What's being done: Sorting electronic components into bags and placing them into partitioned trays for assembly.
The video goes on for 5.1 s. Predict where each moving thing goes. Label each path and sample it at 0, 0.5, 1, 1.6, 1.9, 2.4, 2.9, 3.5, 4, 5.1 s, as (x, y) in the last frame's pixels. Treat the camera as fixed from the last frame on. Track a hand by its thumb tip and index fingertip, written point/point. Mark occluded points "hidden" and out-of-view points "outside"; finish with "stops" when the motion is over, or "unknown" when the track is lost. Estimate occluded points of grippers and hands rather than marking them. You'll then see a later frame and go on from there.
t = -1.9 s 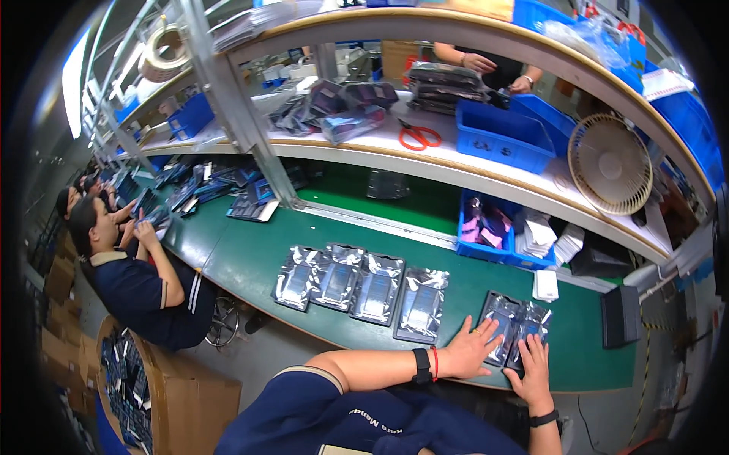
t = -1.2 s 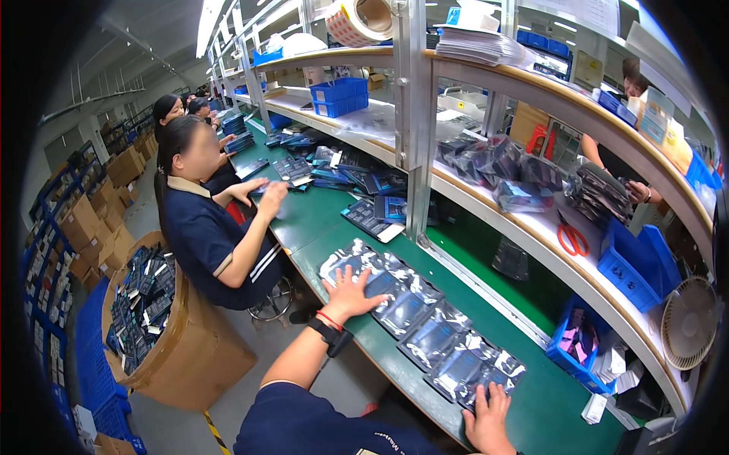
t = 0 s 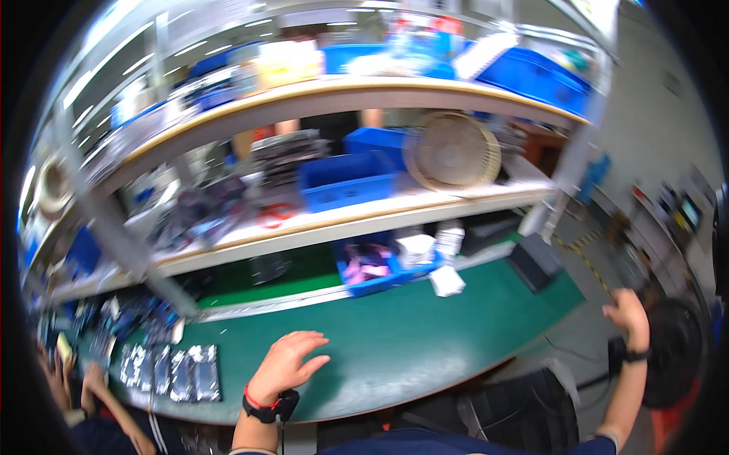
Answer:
tall stack of black trays: (534, 263) (532, 267) (514, 289) (520, 277) stops
black plastic tray: hidden hidden hidden hidden hidden (272, 350) (307, 346) (250, 356) (229, 357) (230, 357)
black plastic tray: hidden hidden hidden hidden hidden hidden hidden (300, 360) (269, 366) (268, 368)
black plastic tray: hidden hidden hidden hidden hidden (352, 324) (377, 338) (377, 338) (385, 340) (380, 345)
left hand: (326, 361)/(324, 345) (411, 367)/(410, 354) (518, 300)/(501, 313) (456, 318)/(437, 324) (386, 340)/(370, 337) (301, 355)/(292, 369) (324, 361)/(318, 368) (275, 366)/(263, 361) (278, 381)/(266, 359) (380, 349)/(371, 359)
right hand: (602, 313)/(609, 303) (539, 261)/(550, 251) (527, 293)/(537, 287) (518, 267)/(526, 262) (384, 320)/(394, 326) (368, 311)/(379, 321) (326, 346)/(330, 349) (328, 338)/(329, 337) (402, 330)/(407, 330) (396, 343)/(398, 346)

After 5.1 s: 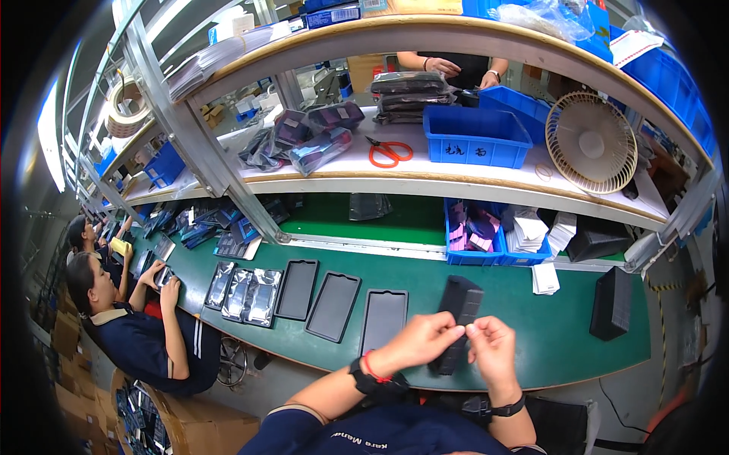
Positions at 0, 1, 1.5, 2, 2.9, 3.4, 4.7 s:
black plastic tray: hidden (484, 342) (466, 300) stops
black plastic tray: (458, 322) (544, 336) stops
bunch of pink adhesive strips: hidden hidden hidden (465, 231) (298, 300) (279, 298) (491, 222)
pink adhesive strip: hidden hidden hidden hidden (356, 285) (301, 286) (296, 283)
left hand: (455, 326)/(442, 332) (500, 363)/(496, 357) (459, 345)/(461, 339) (429, 296)/(442, 295) (306, 306)/(308, 299) (286, 305)/(286, 298) (380, 310)/(380, 293)
right hand: (473, 325)/(474, 328) (559, 333)/(559, 335) (476, 246)/(487, 231) (476, 258)/(471, 243) (353, 288)/(357, 281) (305, 289)/(313, 283) (485, 230)/(486, 221)

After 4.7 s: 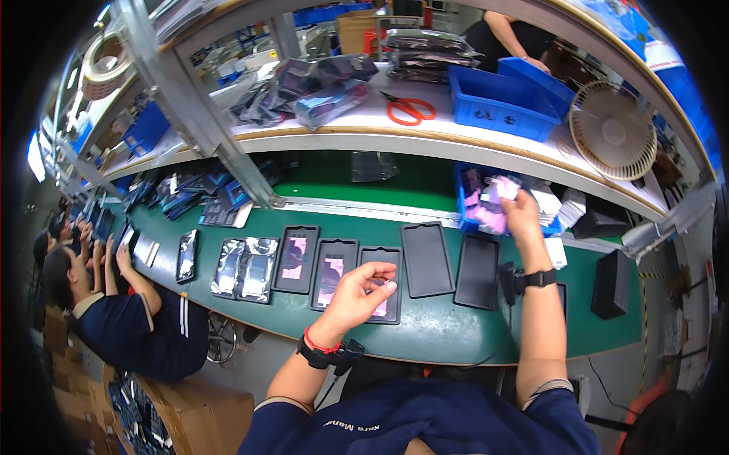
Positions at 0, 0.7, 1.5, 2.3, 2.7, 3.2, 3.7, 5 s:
black plastic tray: (427, 259) (427, 259) (427, 259) (427, 259) (427, 259) (427, 259) (427, 259) (426, 227)
stack of white cards: (555, 253) (555, 253) (554, 254) (325, 295) (275, 311) (285, 302) (327, 296) (547, 253)
left hand: (391, 284)/(389, 265) (380, 198)/(378, 181) (418, 299)/(427, 280) (317, 298)/(327, 281) (280, 307)/(277, 296) (294, 300)/(292, 290) (333, 298)/(330, 286) (420, 282)/(427, 256)
right hand: (494, 201)/(494, 192) (490, 249)/(498, 241) (553, 260)/(568, 254) (337, 282)/(343, 283) (300, 269)/(312, 260) (337, 274)/(344, 267) (358, 289)/(361, 293) (473, 302)/(474, 285)

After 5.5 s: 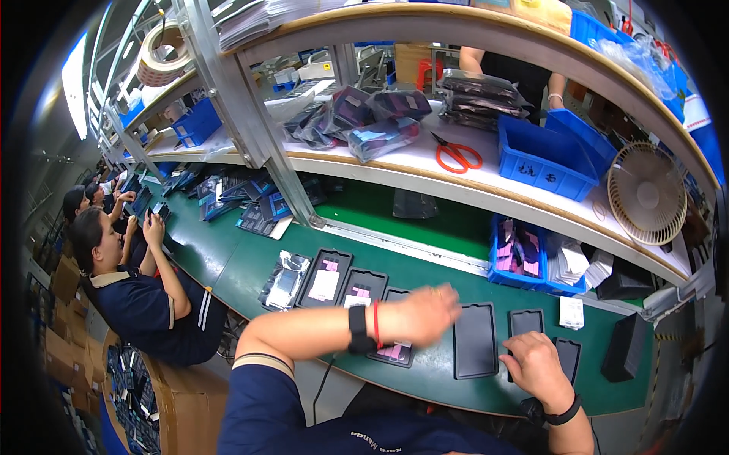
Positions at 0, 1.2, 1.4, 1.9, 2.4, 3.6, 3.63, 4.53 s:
black plastic tray: (325, 281) (330, 286) (327, 285) (313, 275) (317, 278) (245, 270) (239, 270) (233, 266)
black plastic tray: (361, 296) (361, 296) (361, 296) (361, 296) (357, 300) (270, 277) (265, 277) (261, 276)
black plastic tray: (395, 330) (395, 330) (395, 330) (395, 330) (395, 330) (297, 293) (289, 291) (287, 289)
black plastic tray: (475, 339) (475, 339) (475, 339) (475, 339) (475, 339) (475, 339) (475, 339) (345, 296)
black plastic tray: (526, 336) hidden hidden (523, 338) (523, 338) (523, 338) (523, 338) (392, 303)
black plastic tray: (566, 362) (566, 362) (566, 362) (566, 362) (566, 362) (558, 362) (557, 367) (490, 342)
screen in silver antistatic bag: hidden (334, 281) (327, 281) (314, 273) (317, 277) (245, 270) (239, 270) (233, 266)
screen in silver antistatic bag: hidden (394, 199) (373, 201) (329, 284) (339, 275) (272, 276) (267, 275) (261, 276)
screen in silver antistatic bag: hidden hidden hidden (408, 203) (420, 209) (298, 291) (291, 290) (287, 289)
left hand: (433, 339)/(452, 309) (334, 320)/(338, 291) (334, 326)/(331, 293) (331, 320)/(331, 288) (363, 351)/(364, 316) (311, 317)/(307, 295) (297, 314)/(295, 292) (372, 347)/(363, 330)
right hand: (506, 360)/(509, 349) (427, 213)/(408, 196) (406, 234)/(399, 224) (361, 293)/(384, 288) (433, 208)/(438, 211) (555, 359)/(567, 356) (561, 363)/(575, 358) (498, 345)/(504, 342)

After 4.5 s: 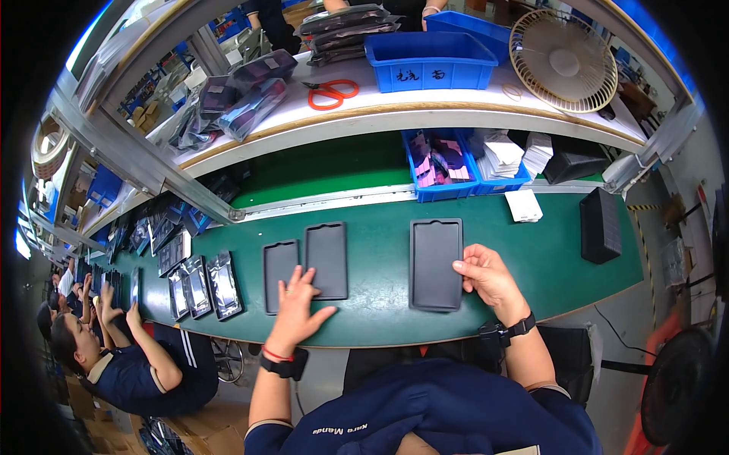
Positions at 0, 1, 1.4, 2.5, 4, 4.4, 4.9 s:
black plastic tray: (281, 273) (233, 283) stops
black plastic tray: (327, 260) (257, 278) stops
black plastic tray: (436, 264) (420, 252) (339, 276) stops
black plastic tray: hidden (340, 260) (312, 262) (293, 289) stops
small stack of black trays: hidden hidden hidden hidden (516, 236) (459, 253) (465, 261)
left hand: (334, 311)/(319, 297) (381, 284)/(358, 261) (324, 271)/(300, 252) (305, 297)/(278, 277) (509, 271)/(501, 258) (454, 268)/(447, 278) (453, 271)/(441, 286)
right hand: (456, 263)/(461, 258) (444, 262)/(449, 247) (411, 268)/(416, 246) (418, 267)/(415, 230) (524, 247)/(531, 253) (464, 258)/(475, 267) (476, 265)/(483, 275)

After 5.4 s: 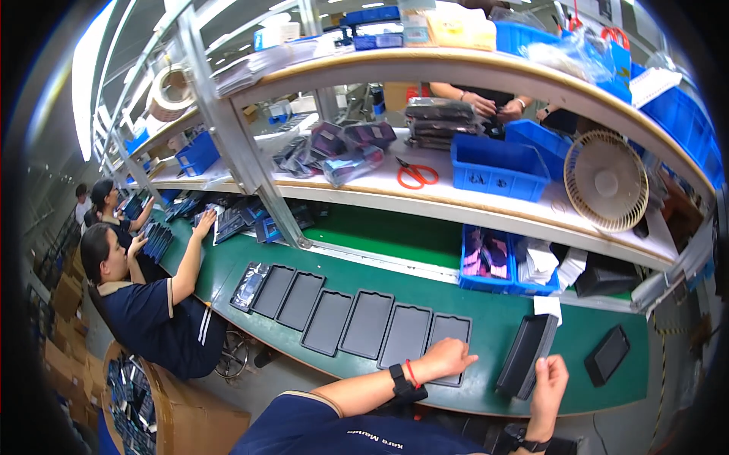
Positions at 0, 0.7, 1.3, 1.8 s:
small stack of black trays: (526, 356) (557, 365) (572, 373) (586, 382)
left hand: (477, 356)/(462, 361) (519, 368)/(503, 373) (543, 376)/(527, 381) (569, 383)/(552, 392)
right hand: (540, 357)/(540, 370) (569, 373)/(564, 377) (584, 386)/(577, 393) (600, 391)/(591, 398)

